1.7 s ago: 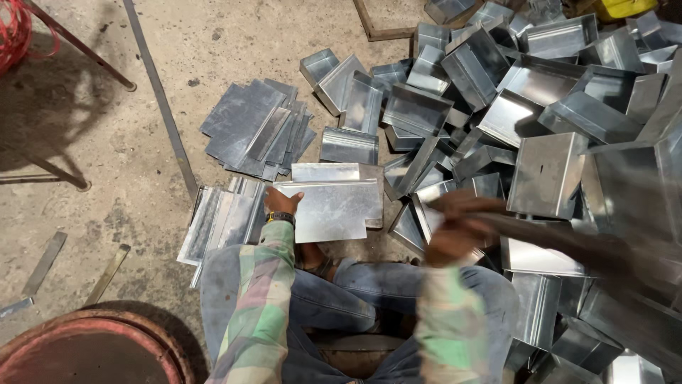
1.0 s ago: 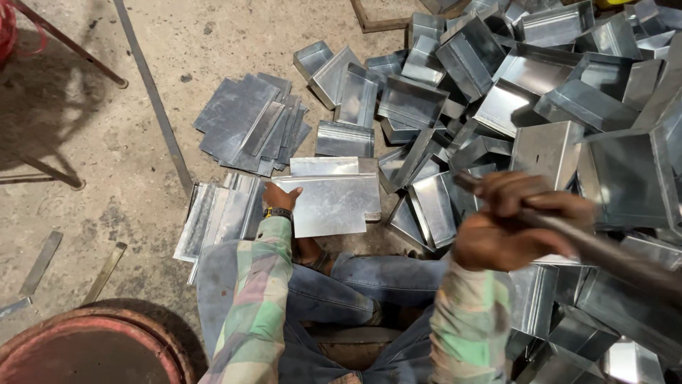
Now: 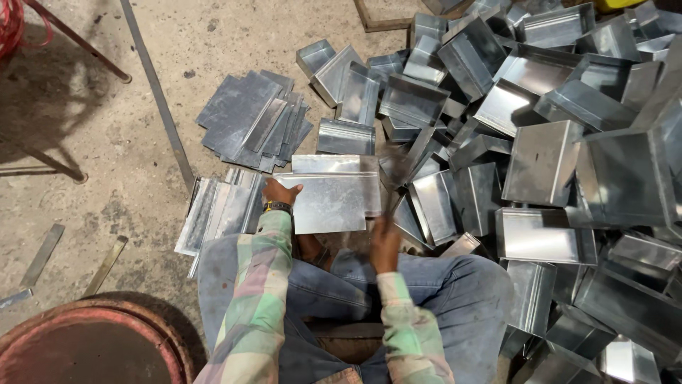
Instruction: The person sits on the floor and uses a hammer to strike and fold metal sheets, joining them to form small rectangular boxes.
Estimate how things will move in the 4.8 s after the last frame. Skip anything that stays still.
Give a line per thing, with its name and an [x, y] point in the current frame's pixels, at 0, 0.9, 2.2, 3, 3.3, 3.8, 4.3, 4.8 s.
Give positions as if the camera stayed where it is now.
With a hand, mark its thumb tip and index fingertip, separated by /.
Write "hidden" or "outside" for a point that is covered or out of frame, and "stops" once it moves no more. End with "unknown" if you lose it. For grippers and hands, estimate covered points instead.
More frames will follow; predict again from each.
hammer: [391, 188] [366, 191] [408, 181] [387, 187] [411, 167] [442, 166] [392, 170] [386, 173]
right hand: [387, 213]/[385, 218] [371, 222]/[376, 229] [393, 208]/[393, 210] [389, 216]/[384, 228] [396, 210]/[391, 218] [415, 213]/[404, 221] [389, 217]/[384, 227] [385, 221]/[386, 216]

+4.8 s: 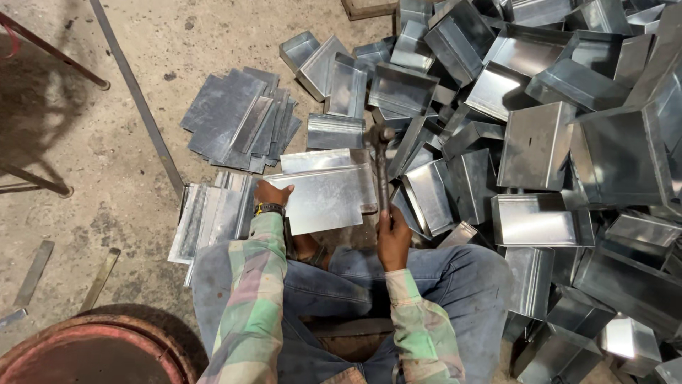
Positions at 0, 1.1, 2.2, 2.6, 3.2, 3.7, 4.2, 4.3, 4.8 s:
hammer: [380, 165] [389, 162] [393, 168] [396, 159] [424, 151] [367, 180] [371, 182] [381, 179] [408, 166]
notched metal sheet with folded seam: [320, 192] [321, 190] [321, 190] [320, 188] [320, 187] [321, 188] [321, 189] [319, 185] [355, 185]
left hand: [293, 186]/[263, 185] [294, 186]/[263, 186] [295, 187]/[262, 186] [293, 185]/[264, 185] [295, 186]/[262, 185] [295, 186]/[263, 185] [294, 184]/[264, 184] [290, 185]/[263, 186] [348, 222]/[348, 229]
right hand: [383, 214]/[383, 208] [385, 217]/[385, 214] [389, 211]/[391, 205] [392, 209]/[392, 201] [409, 206]/[405, 200] [374, 212]/[379, 207] [376, 214]/[381, 210] [383, 215]/[386, 213] [404, 207]/[397, 205]

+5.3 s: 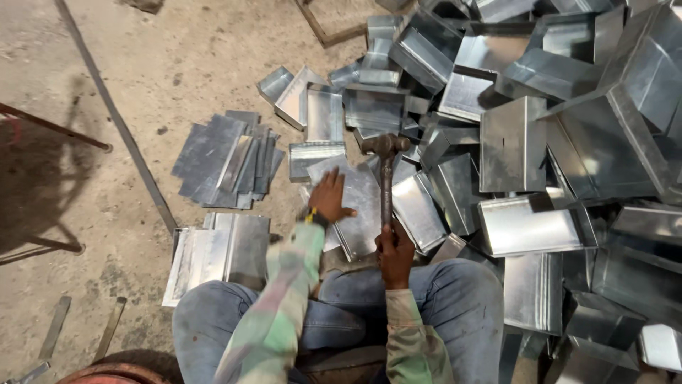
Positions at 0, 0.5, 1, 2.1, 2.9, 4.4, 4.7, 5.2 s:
hammer: [386, 175] [379, 180] [377, 180] [406, 202] [390, 188] [444, 251] [348, 200] [421, 235]
notched metal sheet with folded seam: [347, 205] [321, 195] [295, 206] [298, 208] [293, 197] [297, 195] [290, 192] [298, 198]
left hand: [355, 214]/[340, 174] [309, 213]/[264, 200] [273, 218]/[250, 221] [274, 216]/[242, 218] [273, 213]/[242, 215] [276, 211]/[249, 216] [277, 213]/[255, 205] [278, 214]/[253, 219]
right hand: [386, 225]/[381, 219] [383, 224]/[378, 221] [371, 229]/[373, 221] [392, 238]/[387, 252] [377, 242]/[369, 247] [383, 251]/[368, 237] [357, 233]/[355, 250] [371, 247]/[364, 242]

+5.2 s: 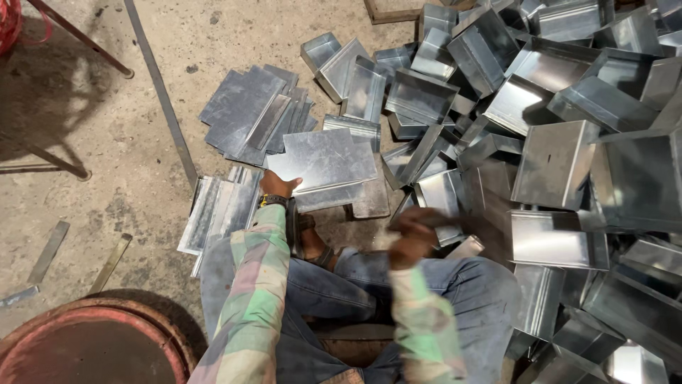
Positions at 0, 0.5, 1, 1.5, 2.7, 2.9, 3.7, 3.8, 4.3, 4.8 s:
hammer: [469, 222] [526, 188] [381, 196] [419, 187] [383, 191] [404, 184] [445, 178] [398, 187] [406, 181] [383, 199]
left hand: [301, 180]/[275, 179] [304, 181]/[278, 179] [303, 181]/[274, 176] [303, 180]/[276, 178] [302, 179]/[277, 177] [304, 178]/[277, 176] [301, 181]/[276, 178] [300, 181]/[277, 178] [300, 181]/[275, 180] [286, 168]/[274, 168]
right hand: [421, 225]/[409, 220] [469, 227]/[451, 225] [386, 225]/[382, 237] [400, 222]/[397, 224] [387, 221]/[389, 220] [400, 222]/[401, 217] [419, 225]/[416, 215] [394, 224]/[397, 216] [397, 222]/[399, 213] [385, 232]/[385, 231]

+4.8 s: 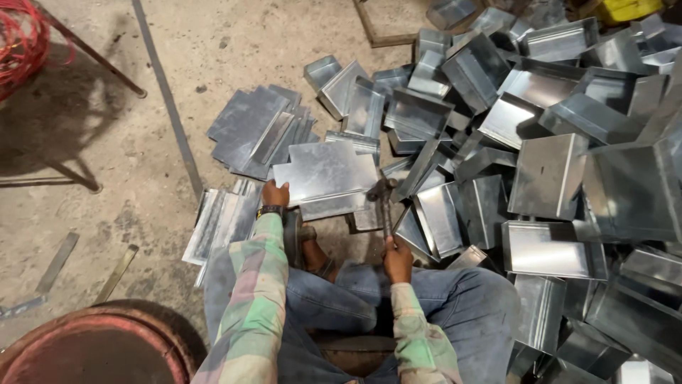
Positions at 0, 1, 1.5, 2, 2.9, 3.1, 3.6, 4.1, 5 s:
hammer: [385, 208] [386, 206] [386, 207] [385, 207] [394, 206] [390, 207] [387, 211] [395, 203] [423, 186]
notched metal sheet with folded seam: [325, 180] [256, 126] stops
notched metal sheet with folded seam: [242, 214] [270, 218] [271, 216] [280, 210] [340, 199] [340, 199] [340, 203] [323, 186] [325, 184]
left hand: [290, 180]/[278, 180] [265, 203]/[243, 203] [258, 198]/[238, 198] [273, 187]/[265, 181] [365, 237]/[374, 222] [363, 241]/[373, 219] [311, 204]/[292, 205] [294, 187]/[276, 185] [305, 193]/[270, 183]
right hand: [387, 240]/[388, 240] [390, 233]/[388, 238] [391, 234]/[388, 236] [390, 234]/[387, 238] [396, 237]/[392, 238] [392, 237]/[390, 240] [385, 238]/[386, 240] [390, 233]/[386, 245] [414, 225]/[405, 235]

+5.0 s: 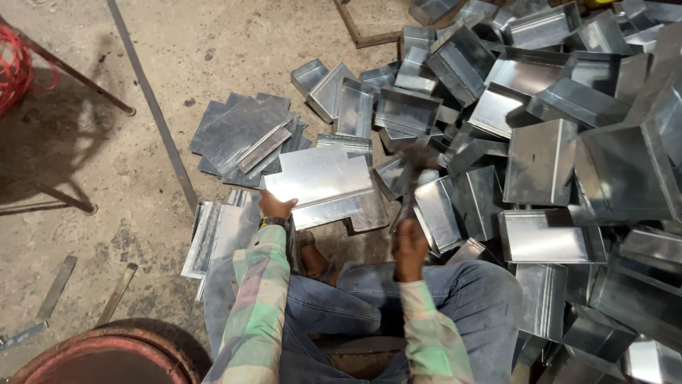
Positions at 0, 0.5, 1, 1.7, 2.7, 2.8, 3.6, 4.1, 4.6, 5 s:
hammer: [413, 183] [537, 223] [548, 187] [414, 167] [609, 234] [603, 254] [602, 242] [405, 172] [467, 212] [438, 165]
notched metal sheet with folded seam: [319, 188] [321, 186] [318, 179] [318, 174] [318, 182] [317, 182] [319, 179] [314, 172] [319, 177] [320, 181]
right hand: [407, 222]/[399, 233] [454, 225]/[448, 213] [477, 227]/[460, 222] [411, 217]/[404, 231] [527, 244]/[494, 224] [558, 260]/[521, 222] [513, 239]/[493, 201] [404, 220]/[401, 234] [397, 221]/[393, 219] [421, 225]/[410, 235]

